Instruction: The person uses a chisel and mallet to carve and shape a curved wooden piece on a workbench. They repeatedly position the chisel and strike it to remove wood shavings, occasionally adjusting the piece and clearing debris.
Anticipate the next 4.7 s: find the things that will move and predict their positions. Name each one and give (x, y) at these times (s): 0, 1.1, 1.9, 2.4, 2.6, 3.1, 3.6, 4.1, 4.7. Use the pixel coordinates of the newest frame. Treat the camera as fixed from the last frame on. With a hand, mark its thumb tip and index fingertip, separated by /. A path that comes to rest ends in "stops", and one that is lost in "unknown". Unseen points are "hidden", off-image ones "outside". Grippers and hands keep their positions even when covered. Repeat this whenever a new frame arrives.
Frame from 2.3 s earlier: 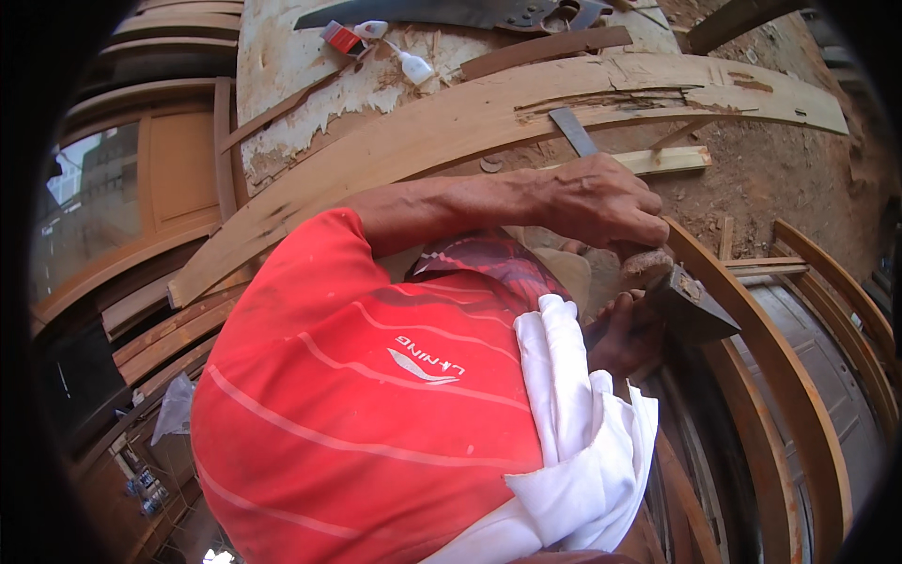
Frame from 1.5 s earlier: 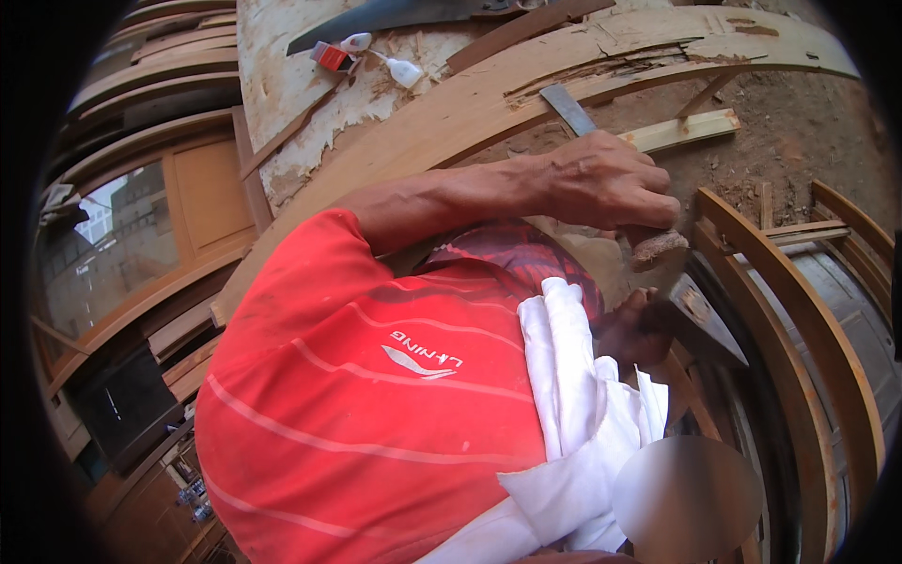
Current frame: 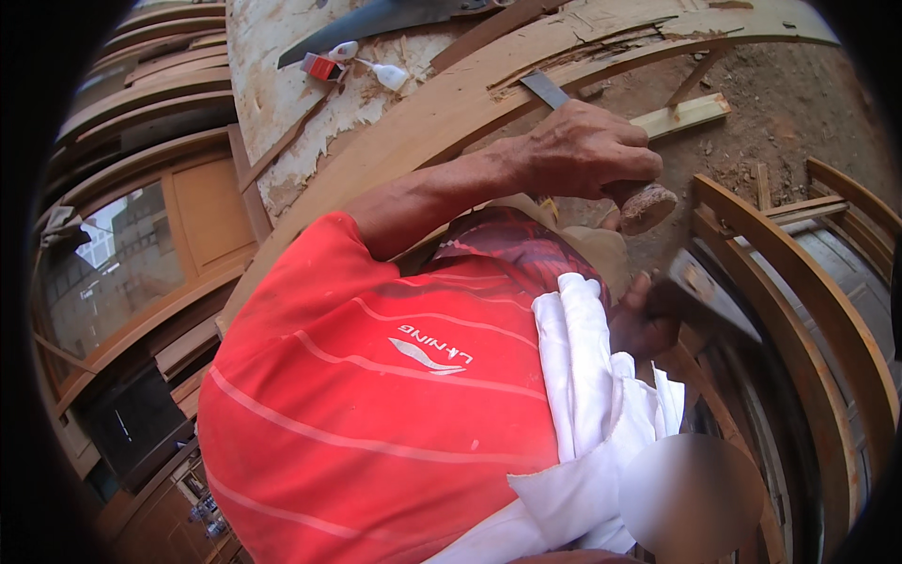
wood-handled chisel: (592, 147) (587, 148) (579, 154) (576, 150) (579, 153) (574, 148) (560, 156) (562, 160) (562, 164)
hatchet-style hammer with wedge head: (684, 300) (699, 301) (673, 315) (657, 348) (648, 309) (662, 315) (655, 359) (639, 339) (631, 353)
left hand: (619, 188)/(646, 171) (615, 180)/(641, 164) (609, 198)/(626, 179) (601, 194)/(622, 175) (605, 198)/(623, 183) (613, 197)/(621, 172) (592, 209)/(610, 186) (578, 208)/(602, 185) (582, 211)/(603, 191)
right hand: (633, 284)/(642, 274) (652, 296)/(649, 300) (608, 292)/(609, 298) (603, 284)/(600, 297) (597, 285)/(599, 292) (610, 292)/(601, 303) (620, 312)/(614, 311) (588, 292)/(593, 291) (588, 304)/(591, 308)

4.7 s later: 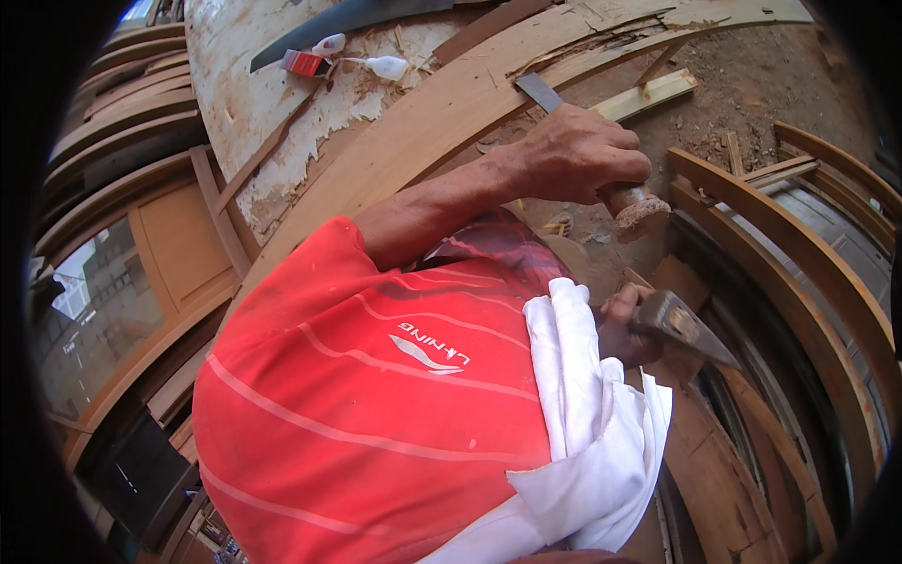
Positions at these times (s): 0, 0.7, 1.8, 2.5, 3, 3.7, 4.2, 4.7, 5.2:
wood-handled chisel: (589, 149) (587, 143) (601, 134) (593, 142) (586, 141) (589, 144) (599, 143) (593, 132) (595, 139)
hatchet-style hammer with wedge head: (662, 324) (669, 281) (706, 314) (698, 290) (667, 267) (670, 273) (684, 285) (682, 312) (683, 298)
left hand: (610, 194)/(634, 174) (620, 191)/(637, 175) (637, 173)/(656, 143) (618, 180)/(641, 157) (610, 178)/(636, 158) (611, 188)/(630, 173) (633, 182)/(645, 165) (623, 169)/(640, 154) (624, 179)/(640, 163)
right hand: (617, 284)/(618, 287) (632, 261)/(637, 263) (668, 264)/(664, 267) (647, 250)/(650, 255) (630, 250)/(627, 256) (623, 257)/(619, 283) (637, 261)/(633, 273) (627, 263)/(636, 264) (636, 249)/(648, 251)

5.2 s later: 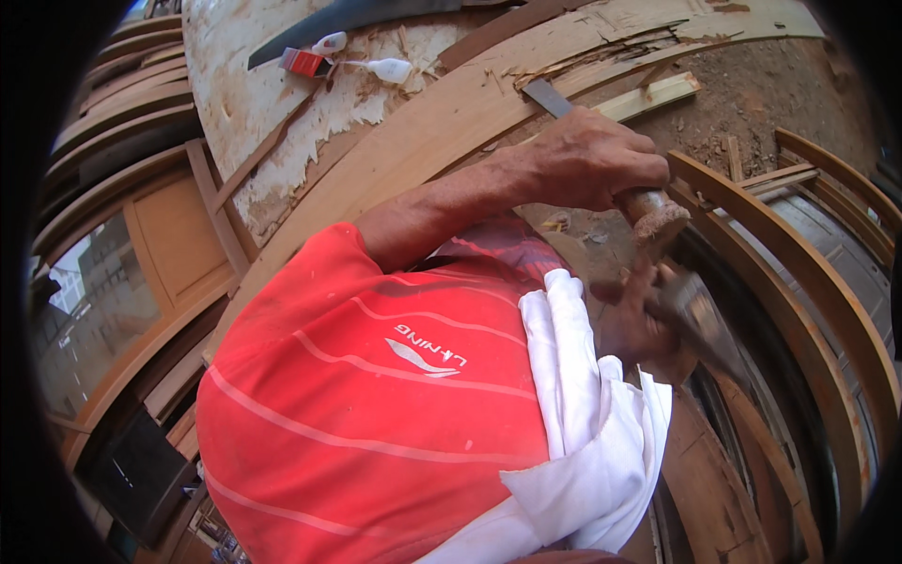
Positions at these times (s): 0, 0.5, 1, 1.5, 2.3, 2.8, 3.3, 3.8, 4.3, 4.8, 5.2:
wood-handled chisel: (600, 154) (602, 161) (609, 151) (605, 152) (602, 151) (615, 152) (620, 146) (623, 143) (621, 140) (619, 143) (611, 150)
hatchet-style hammer with wedge head: (679, 312) (696, 299) (708, 301) (707, 324) (678, 280) (692, 270) (686, 267) (692, 269) (712, 320) (688, 278) (685, 271)
left hand: (627, 194)/(644, 180) (624, 208)/(650, 191) (630, 195)/(660, 174) (626, 197)/(653, 176) (628, 182)/(652, 163) (635, 193)/(665, 169) (637, 187)/(672, 163) (644, 181)/(672, 160) (645, 181)/(670, 160) (635, 182)/(662, 166) (634, 192)/(644, 178)
right hand: (635, 262)/(647, 264) (670, 277)/(672, 274) (667, 278)/(670, 271) (651, 276)/(653, 274) (639, 254)/(646, 254) (647, 257)/(647, 263) (642, 258)/(644, 264) (645, 261)/(645, 266) (649, 269)/(656, 265) (643, 253)/(652, 254) (639, 258)/(647, 263)

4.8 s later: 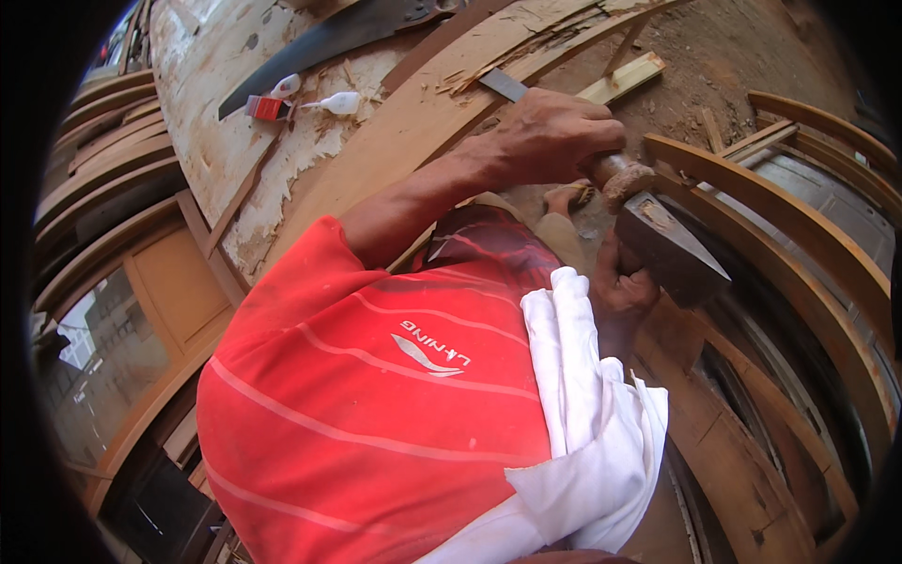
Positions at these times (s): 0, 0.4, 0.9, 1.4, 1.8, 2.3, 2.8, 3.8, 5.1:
wood-handled chisel: (562, 131) (557, 140) (573, 126) (569, 126) (571, 121) (569, 111) (601, 107) (595, 100) (602, 108)
hatchet-style hammer with wedge head: (662, 254) (661, 249) (667, 247) (679, 254) (688, 268) (662, 244) (670, 239) (706, 235) (697, 240)
left hand: (587, 167)/(609, 145) (588, 177)/(595, 161) (609, 161)/(621, 144) (604, 162)/(617, 142) (599, 166)/(623, 135) (613, 139)/(619, 114) (628, 141)/(653, 117) (626, 130)/(646, 108) (628, 141)/(652, 120)
right hand: (610, 237)/(621, 237) (610, 243)/(621, 247) (616, 245)/(623, 254) (630, 239)/(629, 241) (633, 237)/(629, 251) (612, 236)/(616, 245) (618, 236)/(625, 246) (658, 205)/(648, 218) (653, 217)/(647, 225)

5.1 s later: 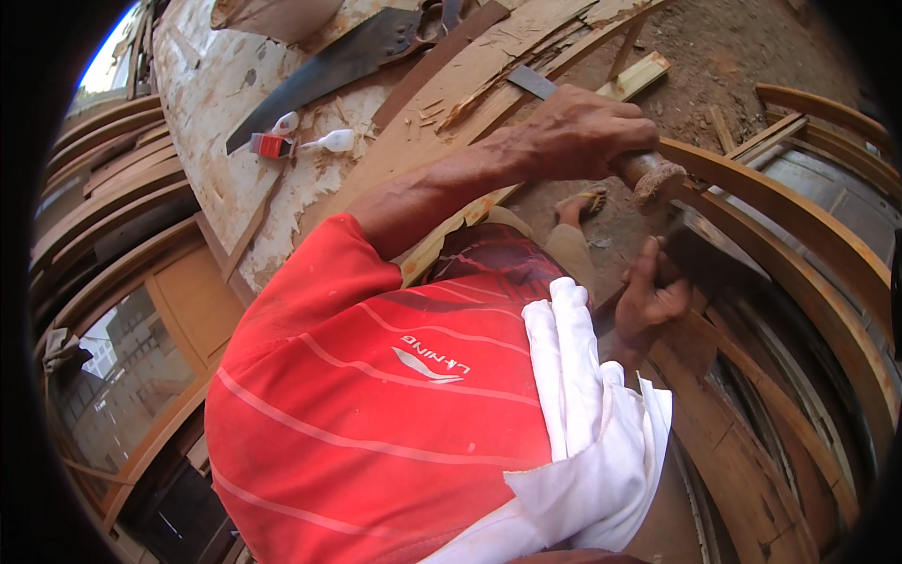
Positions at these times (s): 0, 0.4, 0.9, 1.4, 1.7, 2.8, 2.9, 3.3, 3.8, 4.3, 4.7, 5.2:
wood-handled chisel: (591, 131) (592, 125) (596, 126) (589, 126) (577, 126) (612, 105) stops
hatchet-style hammer with wedge head: (693, 264) (715, 276) (726, 295) (686, 242) (677, 242) (687, 234) (687, 233) (683, 231) (681, 229) (709, 245) (746, 254) (760, 261)
left hand: (619, 164)/(642, 141) (622, 160)/(646, 139) (622, 158)/(645, 135) (620, 156)/(636, 137) (619, 155)/(630, 134) (643, 137)/(663, 113) (642, 137)/(663, 114) (648, 142)/(668, 119) (646, 142)/(669, 117) (648, 136)/(670, 112) stops
right hand: (647, 242)/(643, 249) (674, 245)/(661, 250) (685, 250)/(667, 260) (642, 224)/(644, 239) (631, 233)/(633, 242) (636, 228)/(638, 236) (637, 227)/(639, 235) (634, 226)/(638, 232) (633, 224)/(637, 230) (661, 228)/(662, 231) (705, 215)/(693, 234) (712, 218)/(707, 228)

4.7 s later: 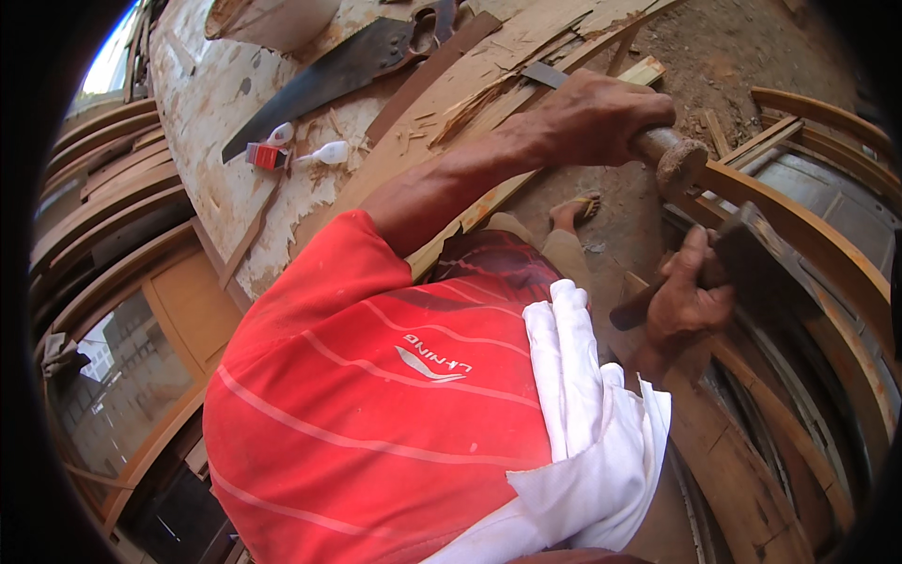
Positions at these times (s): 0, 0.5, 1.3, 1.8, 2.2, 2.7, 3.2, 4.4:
wood-handled chisel: (607, 118) (604, 119) (610, 123) (623, 110) (622, 108) (624, 106) (583, 130) (533, 273)
hatchet-style hammer with wedge head: (733, 268) (747, 275) (702, 245) (702, 239) (711, 233) (740, 255) (690, 232) (530, 30)
left hand: (641, 147)/(659, 124) (635, 144)/(654, 123) (648, 151)/(662, 127) (657, 136)/(676, 113) (658, 136)/(674, 114) (658, 133)/(672, 114) (637, 164)/(640, 122) (540, 271)/(520, 263)
right hand: (693, 230)/(681, 248) (699, 233)/(695, 242) (653, 231)/(656, 246) (651, 226)/(658, 240) (661, 219)/(662, 231) (692, 216)/(686, 229) (644, 219)/(643, 225) (519, 40)/(531, 22)

